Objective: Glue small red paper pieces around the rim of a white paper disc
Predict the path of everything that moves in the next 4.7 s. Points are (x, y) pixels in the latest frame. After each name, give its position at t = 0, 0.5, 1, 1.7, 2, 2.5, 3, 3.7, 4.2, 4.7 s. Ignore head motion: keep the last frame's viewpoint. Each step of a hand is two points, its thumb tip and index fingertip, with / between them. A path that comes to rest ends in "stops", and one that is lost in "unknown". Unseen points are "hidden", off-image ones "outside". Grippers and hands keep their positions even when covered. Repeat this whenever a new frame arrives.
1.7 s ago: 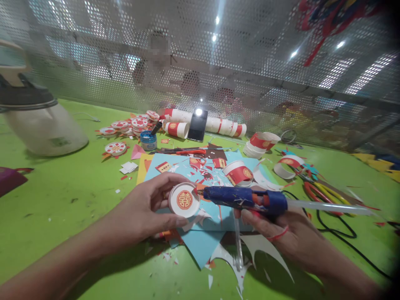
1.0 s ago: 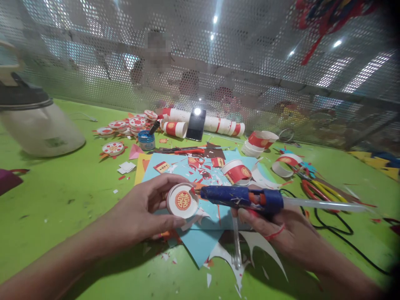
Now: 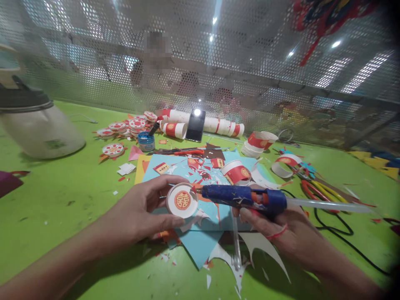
white paper disc with red and gold emblem: (182, 200) (182, 200) (182, 199) (182, 199) (182, 200) (182, 200) (182, 200) (165, 180) (156, 167) (161, 182)
blue hot glue gun: (244, 197) (244, 198) (244, 198) (244, 197) (243, 198) (242, 198) (242, 198) (242, 184) (265, 176) (244, 182)
left hand: (188, 221)/(188, 188) (187, 220)/(188, 186) (187, 219)/(187, 186) (187, 219)/(188, 186) (187, 221)/(188, 187) (186, 220)/(189, 186) (185, 220)/(188, 186) (171, 195)/(170, 167) (164, 178)/(161, 157) (169, 187)/(171, 174)
right hand: (239, 210)/(231, 214) (239, 208)/(231, 213) (238, 209)/(232, 213) (237, 209)/(232, 216) (238, 209)/(231, 214) (238, 210)/(233, 215) (238, 209)/(235, 218) (239, 193)/(236, 190) (255, 189)/(258, 186) (257, 196)/(250, 182)

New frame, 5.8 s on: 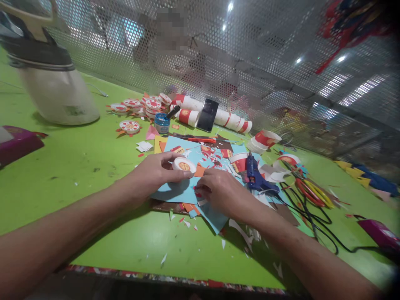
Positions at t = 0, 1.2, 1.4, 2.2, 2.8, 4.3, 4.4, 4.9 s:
white paper disc with red and gold emblem: hidden (191, 172) (195, 177) (197, 181) (198, 183) (199, 184) stops
small red paper piece: hidden (215, 180) (217, 181) (211, 181) (206, 182) (206, 185) stops
right hand: (204, 189)/(201, 196) (214, 178)/(215, 183) (218, 178)/(217, 184) (214, 183)/(209, 183) (213, 186)/(205, 189) (213, 188)/(209, 195) (213, 188)/(211, 195) (214, 188)/(214, 197)

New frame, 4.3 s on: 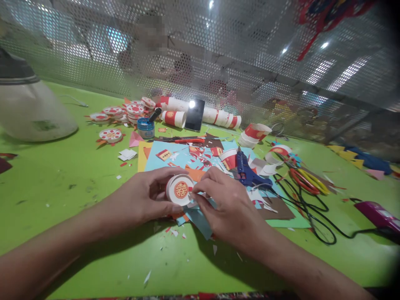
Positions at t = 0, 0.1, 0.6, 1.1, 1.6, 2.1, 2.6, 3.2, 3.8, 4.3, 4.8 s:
right hand: (197, 192)/(194, 199) (197, 192)/(196, 199) (198, 191)/(199, 201) (196, 191)/(199, 198) (200, 189)/(204, 196) (197, 191)/(201, 198) (197, 189)/(204, 195) (193, 189)/(199, 196) (191, 188)/(199, 196) (191, 190)/(196, 197) (194, 197)/(195, 199)

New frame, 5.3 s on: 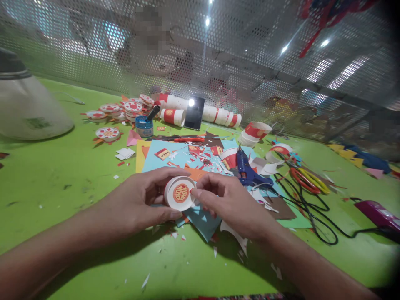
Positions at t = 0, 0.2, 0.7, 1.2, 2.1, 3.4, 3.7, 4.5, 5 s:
left hand: (187, 217)/(193, 181) (187, 216)/(194, 181) (189, 217)/(194, 182) (186, 217)/(192, 180) (186, 213)/(190, 179) (185, 214)/(190, 174) (185, 211)/(183, 172) (185, 215)/(182, 172) (189, 219)/(185, 177)
right hand: (192, 192)/(195, 198) (191, 192)/(195, 199) (191, 193)/(197, 200) (195, 192)/(197, 197) (197, 194)/(198, 198) (208, 176)/(210, 184) (205, 176)/(206, 186) (207, 176)/(208, 177) (198, 187)/(197, 188)

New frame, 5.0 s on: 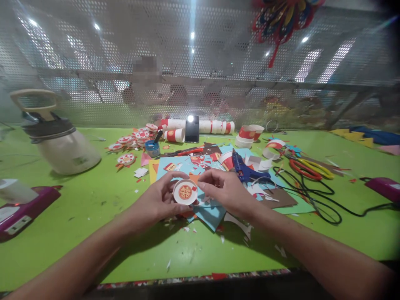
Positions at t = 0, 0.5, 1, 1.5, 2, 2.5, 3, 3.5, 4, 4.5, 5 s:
white paper disc with red and gold emblem: (185, 193) (186, 194) (185, 191) (184, 191) (185, 193) (160, 166) (162, 171) (164, 176) (170, 181) (173, 183) (176, 186)
blue hot glue gun: (244, 170) (244, 170) (244, 170) (244, 170) (244, 170) (244, 170) (240, 165) (241, 168) (262, 146) (258, 159) (225, 176)
small red paper piece: (194, 189) (194, 188) (193, 187) (193, 188) (181, 175) (169, 163) (170, 171) (172, 179) (178, 186) (179, 189) (181, 194)
left hand: (193, 208)/(187, 180) (196, 212)/(190, 183) (192, 209)/(188, 179) (191, 207)/(188, 179) (193, 208)/(189, 180) (169, 179)/(165, 156) unknown
right hand: (198, 184)/(198, 187) (198, 192)/(199, 196) (199, 185)/(200, 191) (197, 184)/(198, 191) (194, 190)/(195, 197) (211, 177)/(206, 177) (248, 168)/(238, 160) (252, 178)/(241, 167) (260, 159)/(257, 151) (252, 169)/(246, 170) (222, 186)/(225, 195)

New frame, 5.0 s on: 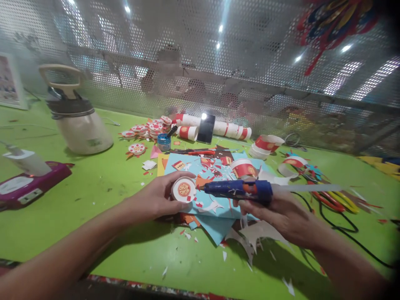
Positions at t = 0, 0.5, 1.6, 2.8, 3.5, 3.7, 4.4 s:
white paper disc with red and gold emblem: (184, 189) (185, 191) (185, 191) (185, 192) (185, 194) (185, 194) (175, 175)
blue hot glue gun: (240, 190) (237, 194) (235, 196) (236, 197) (233, 207) (234, 208) (254, 174)
small red paper piece: (189, 198) (189, 200) (189, 201) (189, 202) (188, 204) (188, 204) (183, 180)
left hand: (191, 208)/(195, 180) (193, 210)/(195, 181) (192, 210)/(196, 181) (194, 212)/(197, 182) (194, 213)/(197, 184) (193, 214)/(197, 184) (185, 190)/(183, 163)
right hand: (237, 202)/(236, 211) (233, 205)/(242, 218) (234, 207)/(236, 215) (235, 210)/(239, 221) (234, 217)/(235, 217) (235, 215)/(237, 217) (250, 181)/(250, 173)

